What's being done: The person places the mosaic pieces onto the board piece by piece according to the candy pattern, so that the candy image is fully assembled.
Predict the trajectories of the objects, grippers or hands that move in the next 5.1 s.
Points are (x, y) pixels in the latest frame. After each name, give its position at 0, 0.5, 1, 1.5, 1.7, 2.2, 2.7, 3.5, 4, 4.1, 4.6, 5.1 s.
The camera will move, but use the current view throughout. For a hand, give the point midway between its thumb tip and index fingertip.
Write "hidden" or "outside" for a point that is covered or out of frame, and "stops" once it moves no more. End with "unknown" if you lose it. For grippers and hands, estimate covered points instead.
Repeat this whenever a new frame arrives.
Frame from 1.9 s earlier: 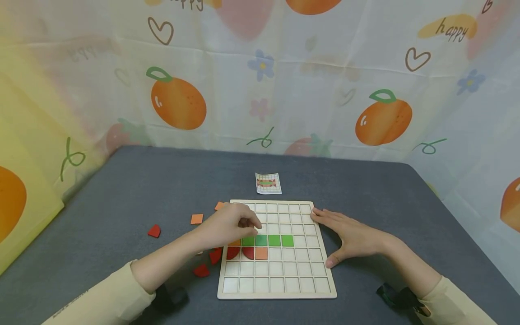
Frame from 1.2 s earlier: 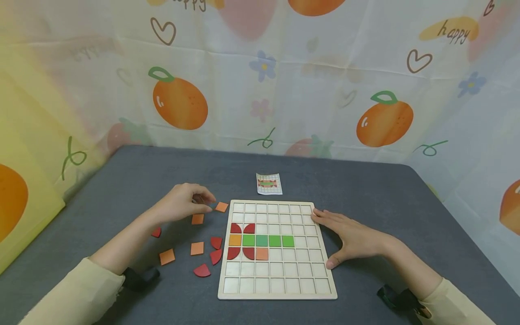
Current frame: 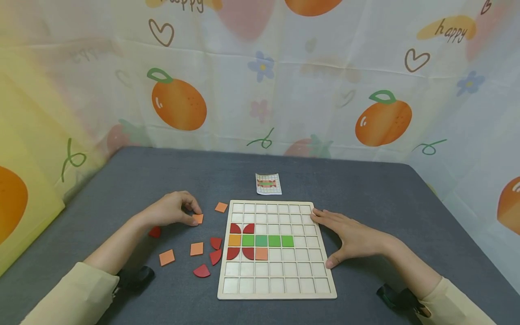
salmon orange square tile: (197, 218) (197, 219) (197, 219) (214, 221) (224, 225) (254, 241) (274, 253) stops
left hand: (197, 219) (195, 219) (196, 219) (213, 218) (224, 221) (253, 237) (271, 248) (273, 253) (266, 236) (262, 231) (235, 206) (222, 199)

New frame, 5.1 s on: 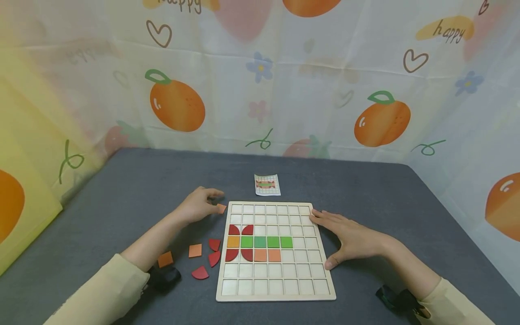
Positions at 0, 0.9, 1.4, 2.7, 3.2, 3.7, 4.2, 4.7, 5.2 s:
salmon orange square tile: (221, 209) (220, 209) (219, 209) (249, 218) (260, 229) stops
left hand: (220, 201) (219, 207) (218, 209) (246, 215) (257, 224) (256, 227) (256, 228) (250, 220) (223, 230)

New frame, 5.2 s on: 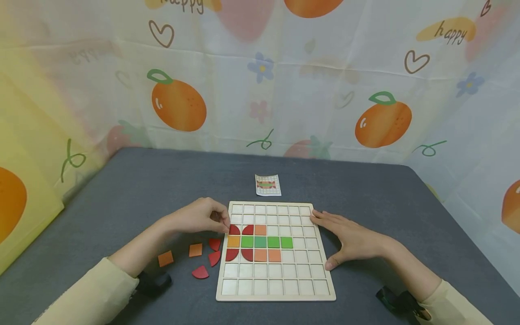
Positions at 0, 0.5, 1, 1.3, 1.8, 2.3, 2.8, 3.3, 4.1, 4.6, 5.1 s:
salmon orange square tile: (196, 250) (196, 250) (196, 250) (195, 250) (194, 245) (201, 239) (231, 221) (265, 224) (273, 229) stops
left hand: (223, 230) (197, 239) (195, 247) (194, 248) (190, 246) (197, 241) (229, 221) (262, 221) (270, 225) stops

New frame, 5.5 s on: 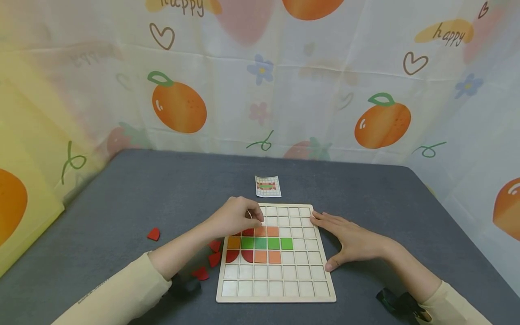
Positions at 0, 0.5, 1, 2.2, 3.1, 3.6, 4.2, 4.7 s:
red quarter-circle tile: (215, 246) (215, 246) (215, 246) (214, 245) (220, 228) (234, 226) (279, 225) (286, 232)
left hand: (257, 224) (225, 233) (211, 242) (209, 244) (218, 227) (230, 224) (274, 221) (283, 227)

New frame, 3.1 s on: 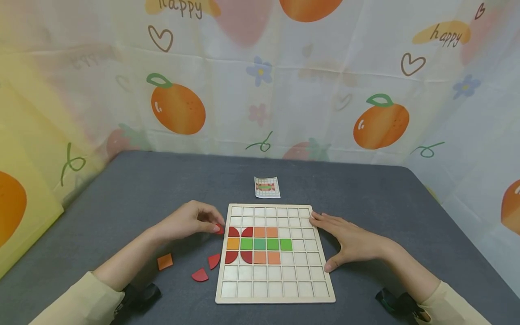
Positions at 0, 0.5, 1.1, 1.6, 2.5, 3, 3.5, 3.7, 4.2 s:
red quarter-circle tile: (219, 229) (233, 227) (278, 226) (286, 233) stops
left hand: (217, 228) (229, 226) (274, 222) (282, 228) (279, 231) (271, 220) (231, 231) (217, 243) (211, 256)

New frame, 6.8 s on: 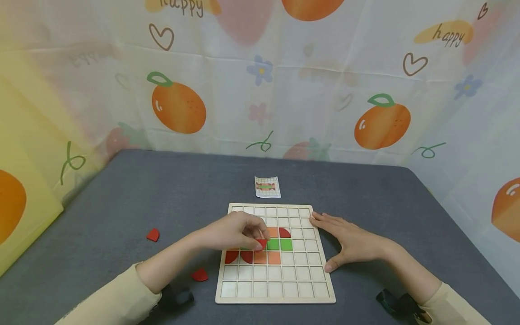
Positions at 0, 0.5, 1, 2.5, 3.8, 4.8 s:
red quarter-circle tile: (262, 244) (284, 251) (286, 257) stops
left hand: (258, 245) (281, 248) (287, 252) (284, 241) (178, 260) (164, 261)

